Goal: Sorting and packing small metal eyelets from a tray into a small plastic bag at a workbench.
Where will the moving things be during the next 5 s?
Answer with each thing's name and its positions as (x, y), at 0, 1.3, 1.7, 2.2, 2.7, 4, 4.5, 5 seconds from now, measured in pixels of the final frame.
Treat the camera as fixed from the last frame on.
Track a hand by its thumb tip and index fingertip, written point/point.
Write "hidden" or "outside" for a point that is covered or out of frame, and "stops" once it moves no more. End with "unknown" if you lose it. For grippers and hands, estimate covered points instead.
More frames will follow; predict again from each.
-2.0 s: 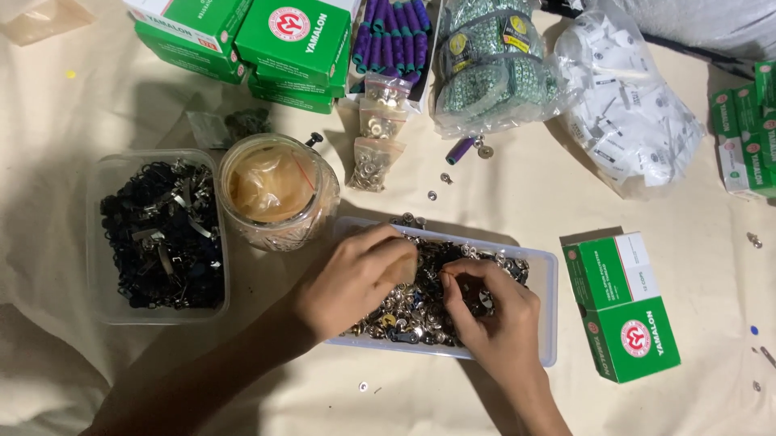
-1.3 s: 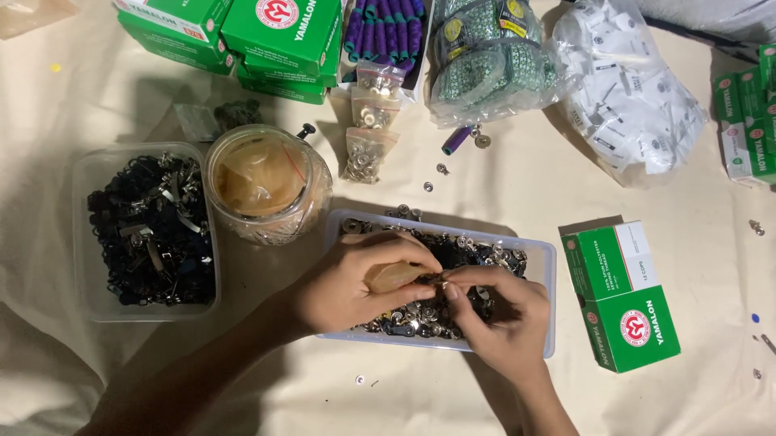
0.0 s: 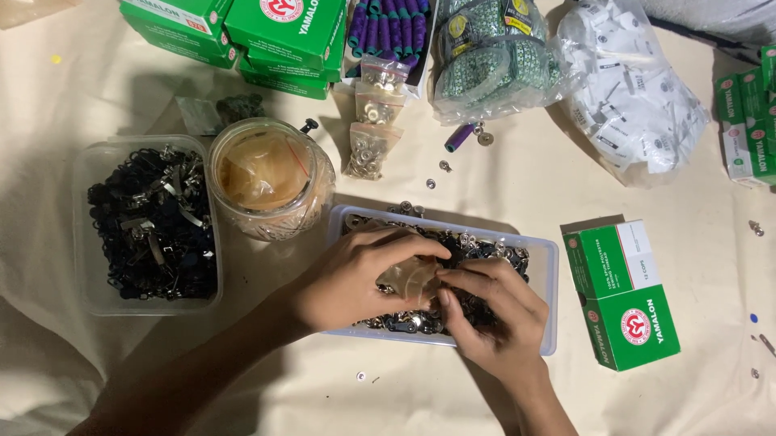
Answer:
small brownish zip bag: (412, 279) (405, 241) (405, 244) (391, 247) (408, 258) (404, 256) (406, 264) (409, 271)
left hand: (433, 301)/(447, 255) (423, 255)/(412, 235) (424, 257)/(411, 241) (424, 252)/(407, 249) (421, 259)/(423, 247) (403, 258)/(422, 247) (416, 268)/(416, 260) (433, 292)/(427, 261)
right hand: (443, 291)/(444, 274) (438, 268)/(441, 247) (450, 259)/(450, 248) (467, 272)/(460, 250) (436, 272)/(440, 252) (427, 277)/(427, 257) (433, 271)/(431, 259) (454, 276)/(456, 271)

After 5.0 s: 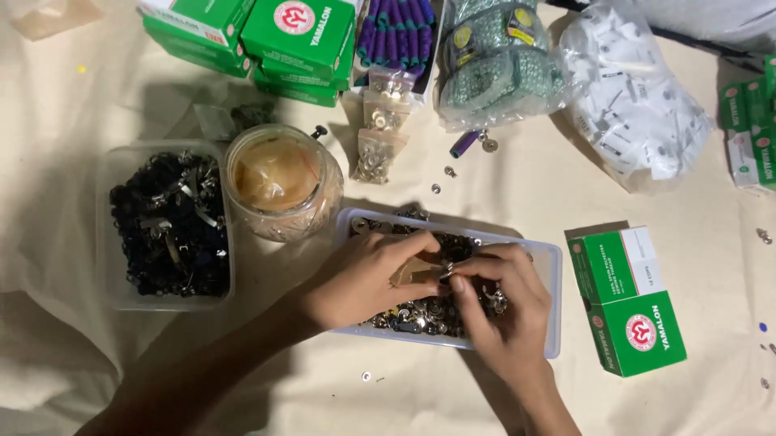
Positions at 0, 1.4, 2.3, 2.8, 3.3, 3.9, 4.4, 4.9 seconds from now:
small brownish zip bag: (415, 271) (416, 236) (401, 231) (416, 254) (413, 254) (406, 256) (402, 264) (398, 261)
small metal eyelet: hidden hidden hidden hidden hidden (442, 256) (443, 261) (438, 271)
left hand: (438, 292)/(432, 262) (427, 250)/(440, 233) (425, 240)/(423, 219) (425, 267)/(433, 242) (423, 263)/(435, 243) (437, 269)/(434, 248) (427, 272)/(442, 249) (433, 285)/(440, 259)
right hand: (458, 275)/(460, 270) (449, 273)/(444, 244) (440, 278)/(440, 255) (445, 271)/(436, 250) (439, 268)/(438, 253) (447, 266)/(448, 261) (447, 272)/(447, 272) (441, 280)/(446, 276)

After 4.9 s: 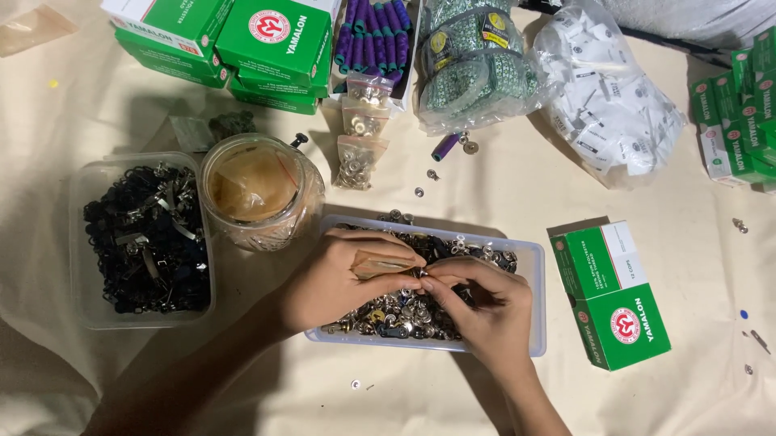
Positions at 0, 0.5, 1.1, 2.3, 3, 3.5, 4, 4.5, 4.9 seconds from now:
small brownish zip bag: (381, 265) (375, 266) (384, 268) (385, 262) (394, 273) (396, 285) (387, 251) (383, 243) (399, 232)
small metal eyelet: (421, 274) (421, 284) (420, 278) (423, 273) (439, 272) (415, 284) hidden hidden hidden
left hand: (416, 287)/(423, 261) (414, 292)/(417, 278) (413, 291)/(423, 264) (413, 276)/(422, 264) (420, 292)/(426, 255) (425, 312)/(425, 272) (391, 245)/(399, 248) (380, 240)/(397, 232) (406, 245)/(421, 208)
right hand: (424, 283)/(429, 278) (427, 289)/(421, 287) (426, 278)/(426, 280) (419, 282)/(430, 281) (449, 276)/(452, 275) (426, 288)/(424, 279) (455, 290)/(438, 285) (396, 374)/(408, 350) (430, 303)/(434, 261)

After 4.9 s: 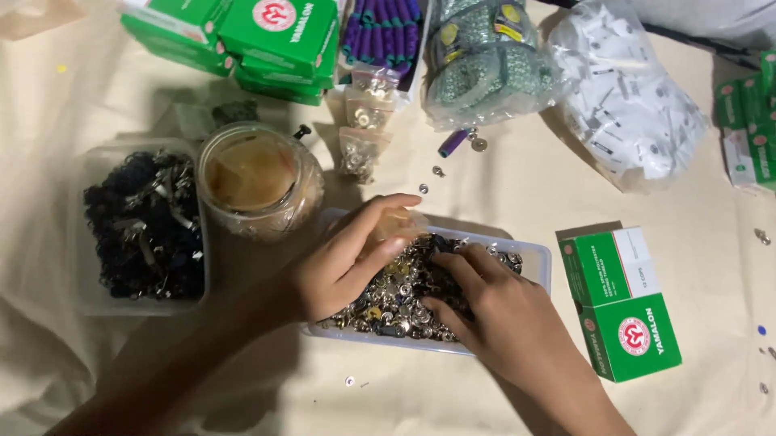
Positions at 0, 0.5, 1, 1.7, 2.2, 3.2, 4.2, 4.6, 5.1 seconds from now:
small brownish zip bag: (395, 228) (397, 242) (399, 243) (401, 248) (401, 251) (411, 234) (389, 256) (393, 276) (364, 218)
left hand: (402, 241)/(419, 203) (416, 254)/(416, 209) (402, 251)/(415, 226) (408, 263)/(421, 235) (417, 269)/(425, 234) (435, 246)/(441, 233) (410, 293)/(430, 227) (415, 315)/(431, 254) (383, 240)/(391, 186)
right hand: (427, 303)/(433, 259) (428, 286)/(424, 267) (449, 284)/(435, 268) (434, 284)/(426, 270) (411, 303)/(415, 292) (421, 281)/(407, 269) (416, 297)/(420, 295) (433, 292)/(430, 292) (405, 288)/(404, 276)

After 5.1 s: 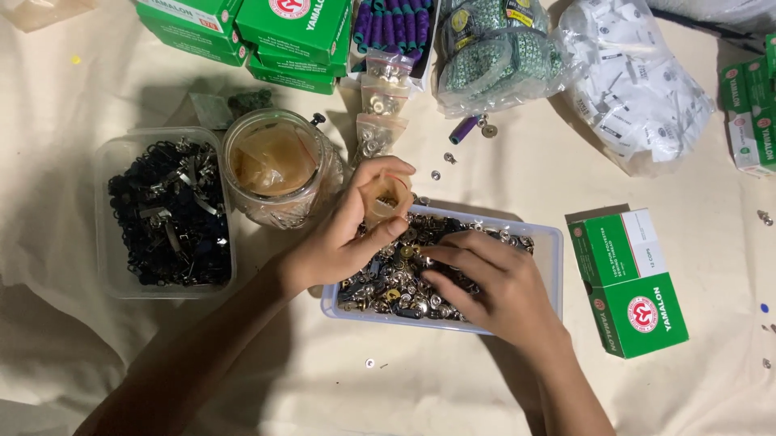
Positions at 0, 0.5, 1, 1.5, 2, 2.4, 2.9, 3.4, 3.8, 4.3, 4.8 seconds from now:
small brownish zip bag: (386, 201) (383, 211) (375, 206) (386, 194) (379, 193) (388, 204) (389, 226) (389, 212) (392, 218) (411, 233) (415, 245)
left hand: (405, 222)/(411, 169) (406, 242)/(413, 202) (402, 223)/(397, 195) (380, 196)/(390, 175) (377, 210)/(399, 166) (397, 223)/(409, 175) (408, 254)/(423, 191) (393, 222)/(418, 186) (411, 238)/(424, 190) (428, 248)/(443, 213) (422, 250)/(443, 226)
right hand: (427, 268)/(426, 256) (416, 262)/(412, 262) (408, 283)/(405, 269) (410, 281)/(403, 271) (404, 284)/(401, 269) (413, 280)/(410, 268) (441, 260)/(438, 253) (461, 243)/(452, 233) (441, 256)/(437, 244) (444, 253)/(434, 249) (461, 241)/(461, 221)

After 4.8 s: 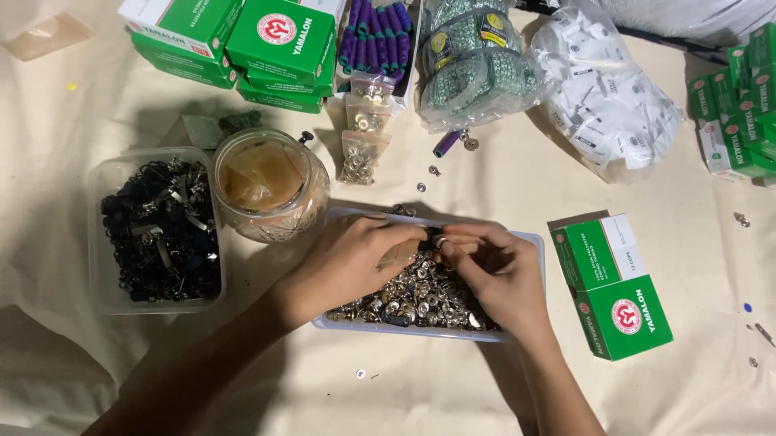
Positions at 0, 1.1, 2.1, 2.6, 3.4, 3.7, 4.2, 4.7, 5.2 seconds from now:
small brownish zip bag: (399, 254) (391, 251) (360, 227) (358, 211) (361, 206) (365, 213) (374, 233) (369, 228) (368, 226)
left hand: (406, 259)/(425, 236) (414, 275)/(424, 212) (361, 218)/(395, 206) (350, 212)/(373, 162) (370, 217)/(376, 161) (381, 228)/(380, 164) (387, 249)/(403, 198) (388, 239)/(393, 202) (392, 240)/(391, 205)
right hand: (444, 250)/(443, 230) (439, 255)/(438, 248) (405, 272)/(397, 248) (406, 265)/(404, 258) (368, 250)/(361, 242) (375, 250)/(373, 247) (407, 242)/(400, 237) (408, 248)/(407, 227) (411, 249)/(411, 224)

